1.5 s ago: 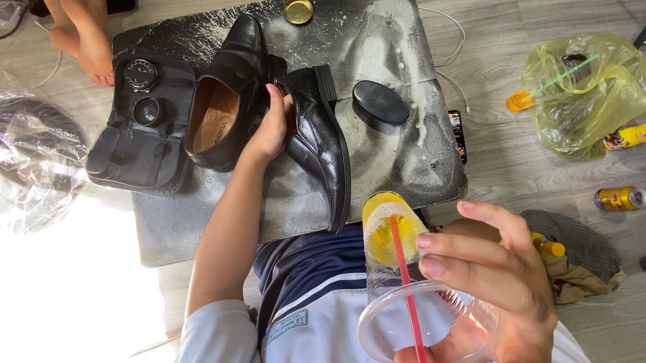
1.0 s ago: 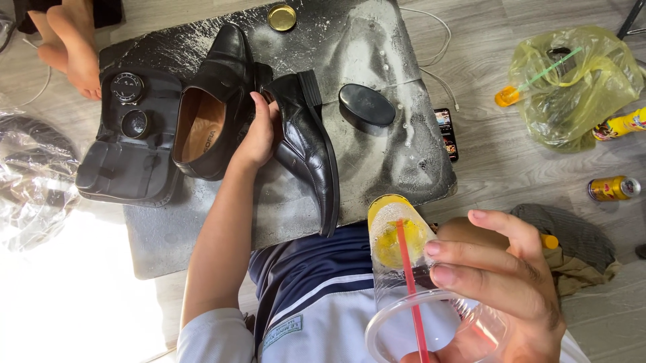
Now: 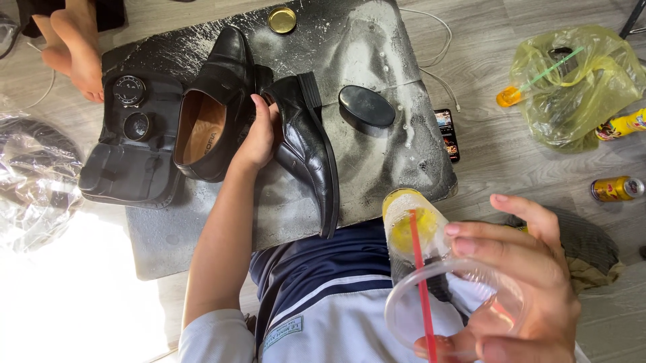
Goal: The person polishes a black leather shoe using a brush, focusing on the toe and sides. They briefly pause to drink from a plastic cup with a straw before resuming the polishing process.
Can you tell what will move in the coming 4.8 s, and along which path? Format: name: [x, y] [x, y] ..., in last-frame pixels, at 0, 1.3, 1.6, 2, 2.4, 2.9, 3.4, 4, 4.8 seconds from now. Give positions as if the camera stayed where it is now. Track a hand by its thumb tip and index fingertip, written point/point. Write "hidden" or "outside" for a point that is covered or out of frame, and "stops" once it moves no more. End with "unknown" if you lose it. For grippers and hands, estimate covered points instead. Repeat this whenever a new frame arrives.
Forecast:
clear plastic cup with red straw: [438, 270] [528, 149] [524, 154] stops
black oval shoe brush: [366, 107] [366, 107] [366, 107] [357, 104] [327, 61] [312, 88] [314, 89] [334, 147] [341, 150]
right hand: [415, 347]/[481, 349] [524, 134]/[582, 133] [546, 129]/[612, 124] [353, 125]/[346, 86] [333, 69]/[312, 41] [303, 107]/[296, 83] [306, 109]/[300, 82] [338, 168]/[316, 150] [350, 172]/[323, 156]

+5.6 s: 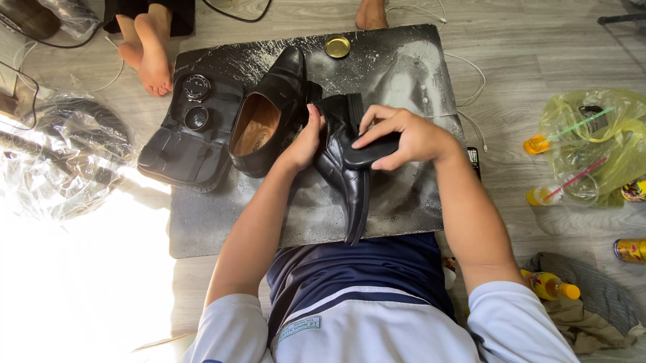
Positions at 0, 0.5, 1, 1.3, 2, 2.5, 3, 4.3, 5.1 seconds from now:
black oval shoe brush: [371, 151] [370, 109] [366, 140] [364, 108] [363, 151] [364, 116] [363, 104] [364, 106] [360, 119]
left hand: [315, 99]/[348, 109] [321, 99]/[354, 111] [314, 110]/[340, 118] [318, 101]/[353, 113] [315, 107]/[339, 118] [319, 101]/[353, 121] [323, 101]/[358, 114] [322, 101]/[356, 116] [324, 99]/[347, 107]
right hand: [372, 170]/[356, 146] [364, 128]/[361, 103] [365, 158]/[353, 134] [354, 125]/[353, 96] [362, 170]/[346, 147] [359, 137]/[354, 112] [354, 123]/[355, 99] [354, 125]/[354, 98] [357, 138]/[351, 112]

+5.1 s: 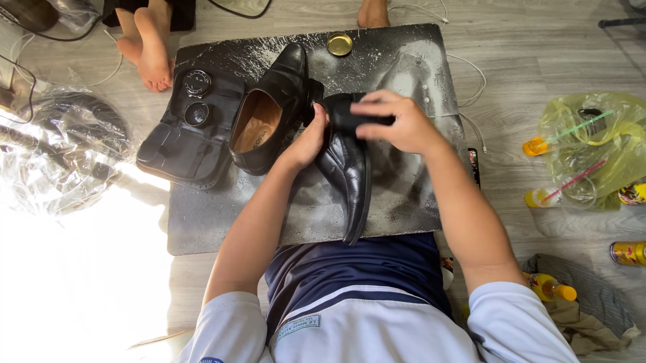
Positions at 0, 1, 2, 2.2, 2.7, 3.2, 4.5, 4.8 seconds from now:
black oval shoe brush: [363, 117] [368, 106] [366, 103] [375, 151] [372, 151] [366, 117] [369, 110] [371, 110]
right hand: [360, 136]/[354, 110] [358, 124]/[359, 96] [356, 122]/[353, 100] [378, 174]/[362, 154] [372, 170]/[357, 151] [361, 135]/[355, 113] [360, 131]/[357, 107] [364, 131]/[359, 108]

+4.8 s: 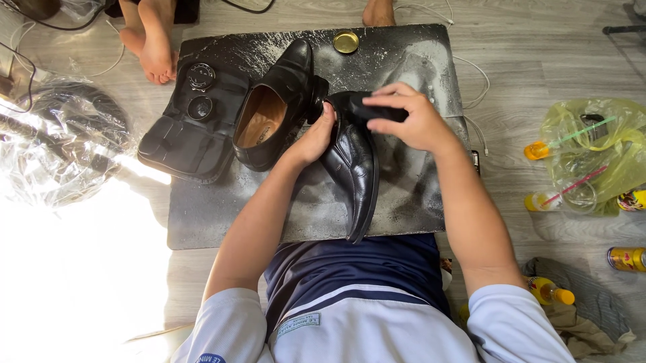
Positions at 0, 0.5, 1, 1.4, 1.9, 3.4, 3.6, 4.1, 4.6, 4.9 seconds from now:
black oval shoe brush: [378, 109] [376, 110] [379, 135] [376, 137] [379, 158] [376, 106] [378, 155] [369, 115] [369, 119] [371, 105]
left hand: [329, 100]/[347, 109] [331, 96]/[344, 102] [334, 110]/[349, 126] [334, 108]/[347, 134] [335, 104]/[349, 137] [340, 104]/[354, 137] [339, 108]/[355, 133] [338, 98]/[358, 130] [339, 98]/[355, 135] [338, 101]/[351, 139]
right hand: [371, 130]/[366, 106] [367, 129]/[364, 105] [375, 157]/[364, 133] [373, 158]/[361, 137] [381, 181]/[365, 160] [368, 124]/[366, 98] [379, 178]/[362, 156] [361, 142]/[354, 114] [362, 143]/[356, 116] [361, 126]/[360, 98]

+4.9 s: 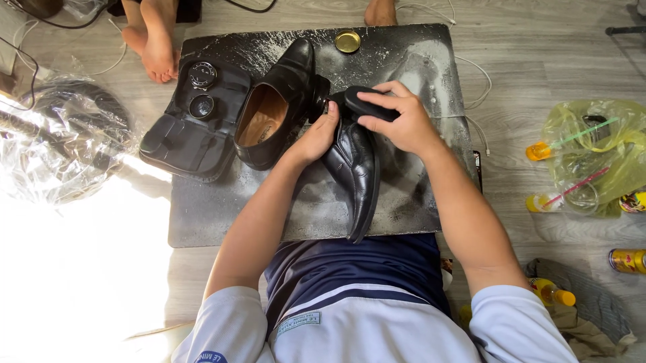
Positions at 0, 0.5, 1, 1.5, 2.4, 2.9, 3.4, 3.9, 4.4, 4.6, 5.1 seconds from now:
black oval shoe brush: [371, 104] [368, 108] [370, 109] [402, 170] [403, 81] [382, 98] [370, 102] [364, 149] [370, 100] [364, 133] [368, 135]
left hand: [338, 100]/[351, 138] [331, 90]/[350, 116] [334, 89]/[350, 108] [330, 95]/[347, 115] [333, 101]/[349, 108] [333, 101]/[340, 101] [331, 102]/[346, 103] [326, 96]/[342, 110] [330, 94]/[349, 107] [327, 95]/[343, 106] [327, 97]/[341, 106]
right hand: [362, 125]/[361, 97] [361, 126]/[357, 102] [363, 129]/[357, 108] [423, 186]/[390, 174] [421, 73]/[398, 64] [386, 86]/[385, 64] [375, 101]/[377, 80] [380, 186]/[352, 125] [357, 132]/[373, 79] [370, 169]/[353, 115] [372, 170]/[356, 118]

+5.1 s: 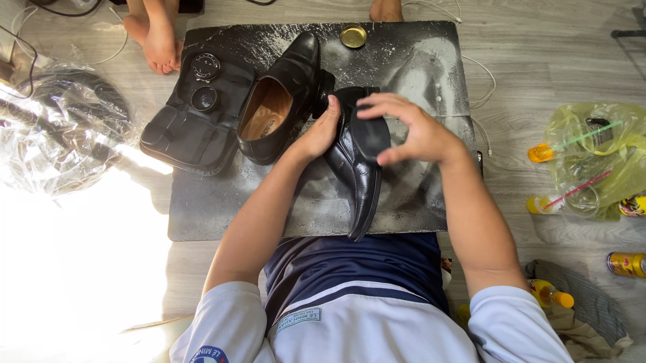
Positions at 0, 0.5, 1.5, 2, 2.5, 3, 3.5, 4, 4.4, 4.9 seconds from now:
black oval shoe brush: [370, 132] [365, 137] [363, 106] [362, 106] [366, 98] [361, 127] [367, 131] [377, 100] stops
left hand: [330, 93]/[343, 102] [332, 92]/[346, 100] [337, 91]/[361, 105] [334, 90]/[353, 103] [333, 88]/[350, 103] [332, 89]/[347, 103] [330, 91]/[343, 104] [351, 118]/[342, 127] [150, 73]/[153, 73] [224, 111]/[183, 76]
right hand: [375, 168]/[359, 114] [370, 178]/[352, 123] [352, 143]/[361, 90] [353, 138]/[365, 92] [359, 132]/[367, 79] [366, 166]/[352, 112] [376, 166]/[356, 113] [360, 131]/[379, 69] [367, 125]/[377, 71] [368, 121]/[377, 72]

